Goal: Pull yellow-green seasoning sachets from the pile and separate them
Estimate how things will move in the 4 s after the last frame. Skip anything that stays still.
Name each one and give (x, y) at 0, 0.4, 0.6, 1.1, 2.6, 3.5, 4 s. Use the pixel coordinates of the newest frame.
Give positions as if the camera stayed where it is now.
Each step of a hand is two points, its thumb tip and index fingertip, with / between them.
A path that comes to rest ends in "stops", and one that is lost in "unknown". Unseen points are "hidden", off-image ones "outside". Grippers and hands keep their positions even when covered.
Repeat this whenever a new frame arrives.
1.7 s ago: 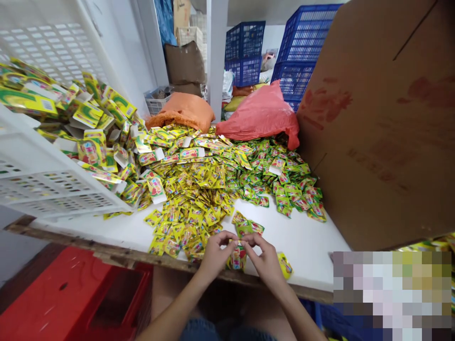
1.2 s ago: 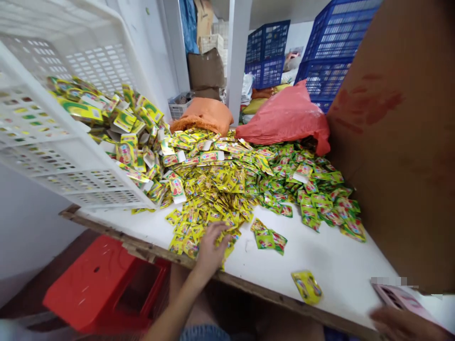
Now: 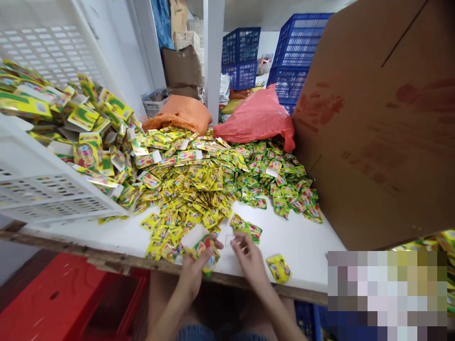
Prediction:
small yellow-green carton: (206, 253) (199, 253) (202, 252) (202, 250) (216, 258) (220, 265) (221, 255)
green seasoning sachet: (243, 230) (242, 231) (247, 217) (240, 216) (233, 237) (223, 253) hidden
green seasoning sachet: (255, 232) (251, 233) (267, 234) stops
left hand: (214, 249)/(213, 240) (211, 249)/(210, 242) (214, 249)/(213, 243) (214, 248)/(213, 242) (229, 256)/(231, 247) (237, 266)/(235, 254) (229, 248)/(217, 230)
right hand: (232, 242)/(232, 237) (244, 226)/(250, 231) (245, 213)/(248, 210) (243, 214)/(247, 218) (236, 241)/(235, 233) (230, 250)/(226, 254) (233, 250)/(235, 240)

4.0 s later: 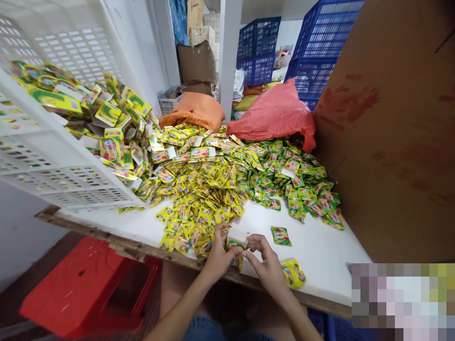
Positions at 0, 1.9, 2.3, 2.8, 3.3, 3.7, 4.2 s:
small yellow-green carton: (164, 174) (162, 173) (163, 173) (257, 247) (239, 247) (236, 250) (249, 256)
green seasoning sachet: (281, 236) (281, 236) (281, 236) (281, 236) (281, 234) (292, 242) (283, 265)
yellow seasoning sachet: (293, 273) (293, 273) (293, 273) (293, 273) (293, 273) (293, 273) (297, 281)
left hand: (243, 246)/(230, 227) (178, 175)/(174, 170) (170, 178)/(170, 172) (245, 264)/(248, 255) (244, 252)/(237, 240) (243, 249)/(240, 241) (251, 257)/(247, 247)

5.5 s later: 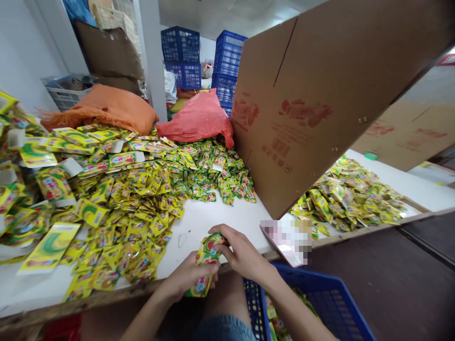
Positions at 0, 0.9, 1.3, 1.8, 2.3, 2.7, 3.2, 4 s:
small yellow-green carton: (202, 275) (200, 272) (196, 276) (188, 266) (186, 265) (189, 256) stops
green seasoning sachet: (212, 246) (207, 251) (202, 255) (196, 251) (190, 247) (191, 240) hidden hidden
left hand: (220, 266)/(216, 264) (220, 269)/(213, 274) (214, 275)/(208, 279) (208, 265)/(205, 265) (199, 256)/(202, 253) (197, 251)/(191, 232) (193, 249)/(187, 234) (191, 249)/(191, 243)
right hand: (220, 245)/(208, 237) (211, 255)/(204, 249) (197, 264)/(197, 249) (192, 258)/(190, 251) (262, 193)/(245, 171) (199, 244)/(201, 234) (197, 249)/(192, 246) (201, 243)/(202, 230)

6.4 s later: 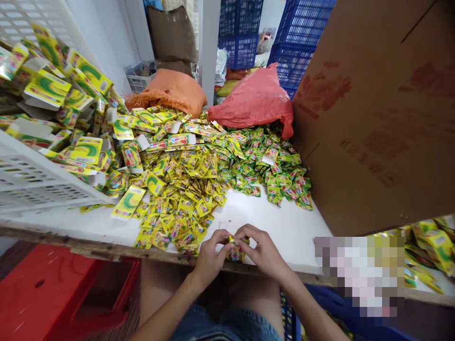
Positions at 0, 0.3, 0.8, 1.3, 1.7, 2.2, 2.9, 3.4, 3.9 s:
small yellow-green carton: (129, 202) (129, 202) (129, 202) (129, 202) (129, 202) (129, 202) (131, 198) (205, 241) (198, 237)
left hand: (232, 245)/(231, 237) (232, 245)/(229, 236) (231, 245)/(234, 240) (233, 245)/(235, 248) (237, 248)/(242, 244) (206, 240)/(212, 236) (142, 209)/(133, 199) (212, 236)/(216, 226) (206, 230)/(207, 224)
right hand: (238, 240)/(235, 244) (241, 240)/(235, 245) (241, 243)/(235, 247) (239, 247)/(241, 247) (244, 248)/(242, 242) unknown

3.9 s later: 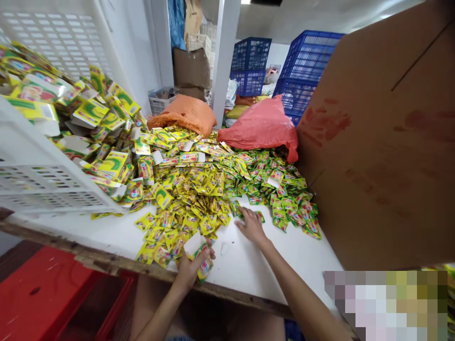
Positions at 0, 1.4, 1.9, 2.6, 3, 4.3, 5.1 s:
small yellow-green carton: (201, 256) (204, 258) (225, 261) (230, 287) (236, 271) (231, 268) hidden
green seasoning sachet: hidden (247, 212) (239, 245) (242, 259) (240, 259) hidden hidden
pair of joined green sachets: (255, 217) (265, 238) stops
left hand: (210, 249)/(210, 243) (211, 250)/(211, 244) (238, 253)/(235, 241) (256, 287)/(248, 267) (252, 279)/(248, 250) (233, 260)/(236, 259) (161, 213)/(152, 206)
right hand: (240, 222)/(240, 209) (243, 207)/(243, 204) (242, 243)/(236, 234) (244, 256)/(239, 256) (247, 259)/(239, 255) (240, 263)/(235, 259) unknown

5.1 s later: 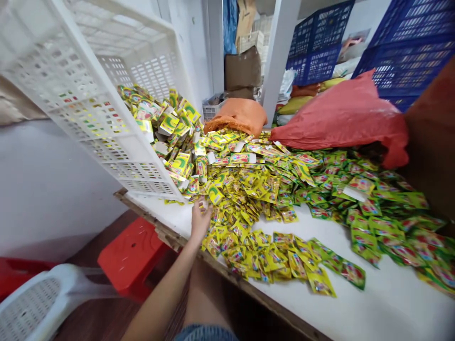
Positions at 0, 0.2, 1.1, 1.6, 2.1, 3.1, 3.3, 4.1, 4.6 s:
small yellow-green carton: (214, 194) (214, 189) (253, 247) (255, 251) (260, 254) (295, 287) (298, 286) (296, 289) (296, 292)
pair of joined green sachets: (338, 264) (338, 264) (338, 264) (336, 256) (348, 268) stops
yellow seasoning sachet: (321, 282) (321, 282) (321, 282) (321, 282) (329, 294) (311, 270) (322, 278) hidden hidden
left hand: (216, 207)/(209, 200) (224, 190)/(209, 187) (265, 256)/(262, 248) (267, 260)/(266, 250) (273, 264)/(274, 256) (319, 307)/(313, 304) (323, 303)/(322, 286) (298, 282)/(298, 263) (298, 282)/(303, 279)

